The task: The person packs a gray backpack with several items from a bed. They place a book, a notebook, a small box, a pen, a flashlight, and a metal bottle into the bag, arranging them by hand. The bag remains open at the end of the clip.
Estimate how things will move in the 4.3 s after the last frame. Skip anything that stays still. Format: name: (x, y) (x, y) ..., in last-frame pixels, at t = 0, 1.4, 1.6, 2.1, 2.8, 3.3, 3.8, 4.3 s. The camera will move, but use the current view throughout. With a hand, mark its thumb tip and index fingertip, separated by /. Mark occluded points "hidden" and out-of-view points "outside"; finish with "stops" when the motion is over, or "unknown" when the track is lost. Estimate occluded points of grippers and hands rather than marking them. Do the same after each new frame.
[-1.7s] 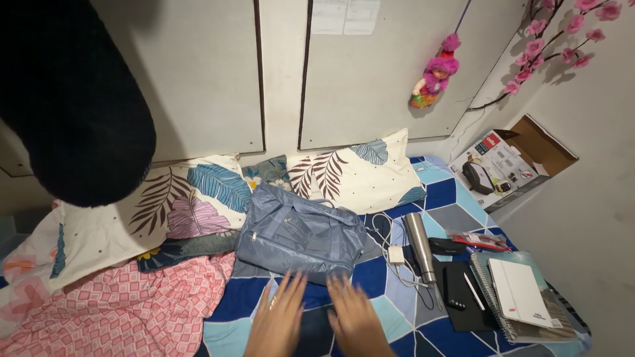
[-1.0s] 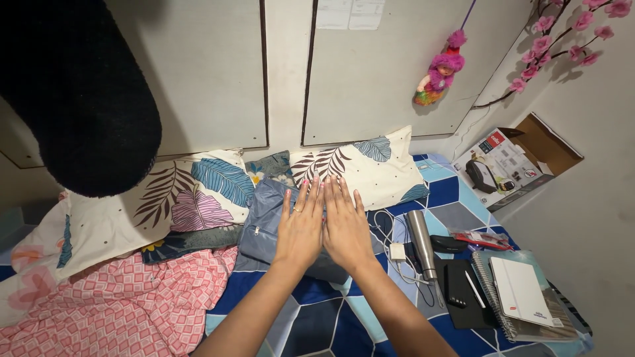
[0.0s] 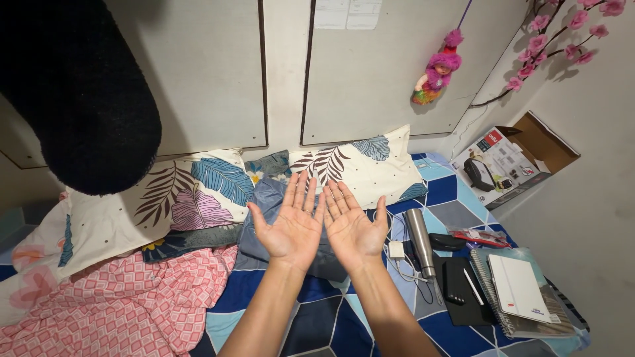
gray-blue fabric bag: (298, 230) (298, 230) (298, 230) (298, 230) (298, 230) (298, 230) (308, 231) (304, 248)
left hand: (244, 202)/(298, 172) (321, 229)/(309, 187) (321, 229)/(308, 186) (333, 224)/(333, 194) (291, 204)/(318, 195) (310, 215)/(319, 211) (297, 257)/(298, 252) (294, 293)/(292, 293)
right hand: (384, 194)/(337, 181) (324, 231)/(333, 197) (323, 229)/(333, 198) (335, 228)/(341, 191) (360, 219)/(347, 206) (347, 220)/(344, 213) (328, 277)/(323, 258) (324, 260)/(324, 248)

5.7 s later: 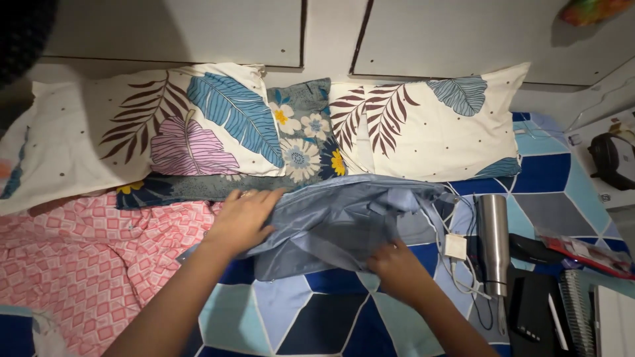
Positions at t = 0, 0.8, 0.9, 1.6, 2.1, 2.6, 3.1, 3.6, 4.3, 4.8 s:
gray-blue fabric bag: (327, 226) (333, 229) (333, 228) (316, 237) (321, 234) (327, 226) (330, 225) (336, 240) (335, 264) (335, 242)
small black and gold spray bottle: hidden hidden hidden hidden hidden hidden hidden (283, 269) (283, 269) (295, 253)
left hand: (274, 228)/(281, 190) (216, 253)/(215, 230) (214, 249)/(215, 233) (209, 244)/(211, 238) (217, 243)/(233, 212) (268, 218)/(283, 201) (277, 251)/(275, 195) (257, 210)/(266, 176) (258, 211)/(266, 172) (267, 219)/(276, 180)
right hand: (384, 275)/(372, 269) (211, 251)/(208, 236) (212, 252)/(210, 239) (362, 183)/(375, 190) (406, 199)/(423, 184) (330, 214)/(322, 177) (359, 236)/(338, 202) (378, 315)/(382, 314) (370, 349)/(374, 339) (310, 271)/(312, 261)

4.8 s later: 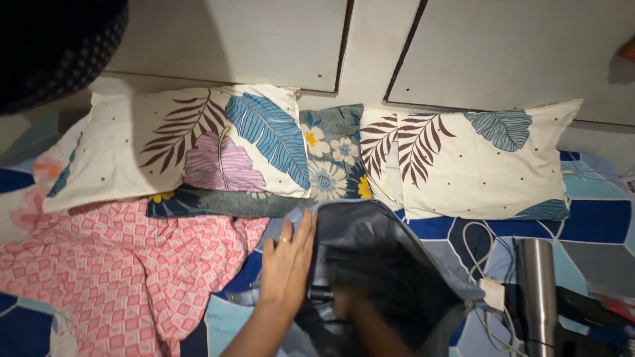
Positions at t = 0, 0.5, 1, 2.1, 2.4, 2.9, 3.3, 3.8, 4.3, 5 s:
gray-blue fabric bag: (365, 283) (367, 277) (367, 290) (363, 290) (360, 296) (356, 290) (364, 288) (360, 287) (362, 280) (371, 280)
small black and gold spray bottle: (323, 294) hidden hidden (469, 355) stops
left hand: (297, 250)/(309, 211) (331, 267)/(351, 239) (340, 281)/(356, 256) (343, 250)/(366, 225) (335, 231)/(357, 211) (291, 304)/(324, 259) (289, 330)/(308, 243) (291, 332)/(321, 237) (308, 329)/(340, 233) (332, 218)/(351, 192)
right hand: (331, 303)/(335, 291) (316, 302)/(316, 291) (374, 317)/(376, 305) (362, 349)/(362, 331) (369, 342)/(357, 315) (426, 312)/(402, 258) (451, 309)/(410, 243) (439, 318)/(411, 243) (435, 339)/(410, 240) outside

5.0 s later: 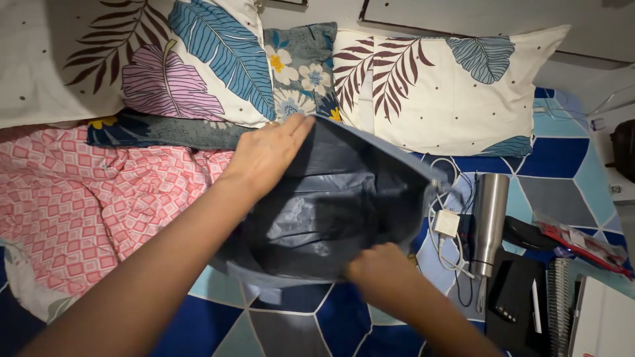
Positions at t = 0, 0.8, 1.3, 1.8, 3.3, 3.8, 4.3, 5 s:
gray-blue fabric bag: (322, 206) (316, 232) (332, 227) (327, 226) (331, 218) (328, 224) (329, 221) (323, 224)
left hand: (284, 143)/(304, 116) (249, 225)/(255, 167) (319, 193)/(315, 177) (321, 191)/(323, 178) (325, 173)/(331, 155) (278, 168)/(285, 169) (288, 256)/(311, 234) (356, 226)/(360, 183)
right hand: (368, 283)/(371, 285) (401, 228)/(383, 221) (316, 202)/(327, 196) (317, 194)/(326, 182) (337, 187)/(336, 157) (362, 249)/(351, 218) (349, 285)/(338, 245) (359, 225)/(368, 183)

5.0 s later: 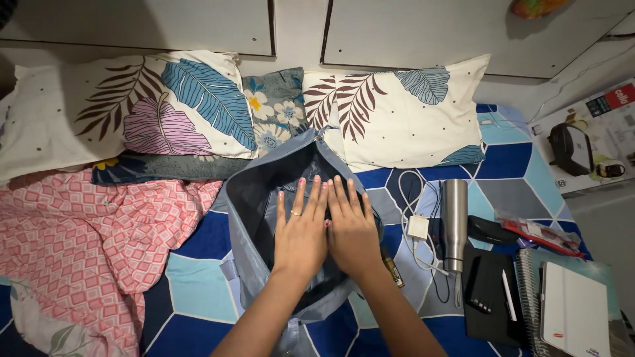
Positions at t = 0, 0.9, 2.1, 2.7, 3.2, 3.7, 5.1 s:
left hand: (326, 223)/(325, 185) (322, 229)/(320, 191) (347, 235)/(330, 199) (369, 236)/(352, 199) (443, 235)/(428, 196) (539, 270)/(540, 229) (521, 306)/(542, 279)
right hand: (329, 222)/(331, 184) (326, 229)/(326, 191) (351, 236)/(338, 199) (374, 236)/(360, 198) (443, 237)/(438, 198) (542, 270)/(546, 232) (546, 313)/(550, 284)

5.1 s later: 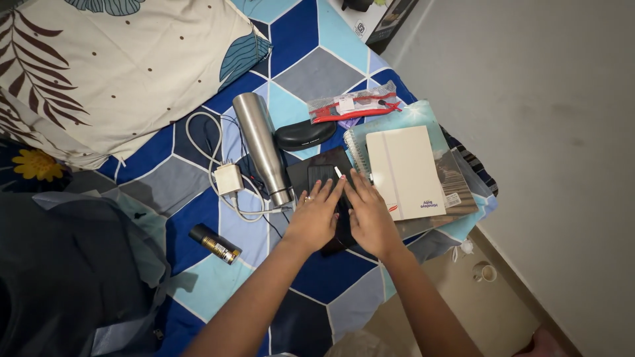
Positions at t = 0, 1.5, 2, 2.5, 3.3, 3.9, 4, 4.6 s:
white notebook with elastic band: (406, 173) (378, 182) (326, 188) (328, 181) stops
spiral notebook with landscape cover: (412, 172) (412, 172) (412, 172) (416, 170) (409, 166) (405, 172) (402, 178) (395, 169)
left hand: (336, 216)/(342, 176) (370, 187)/(345, 185) (317, 195)/(301, 191) (369, 199)/(362, 169) (399, 188)/(359, 174) (398, 192)/(371, 167) (391, 193)/(374, 162) (358, 189)/(345, 153)
right hand: (355, 212)/(347, 179) (379, 194)/(404, 179) (336, 202)/(344, 188) (392, 182)/(400, 161) (413, 192)/(462, 157) (424, 185)/(457, 177) (427, 185)/(449, 188) (435, 179)/(422, 184)

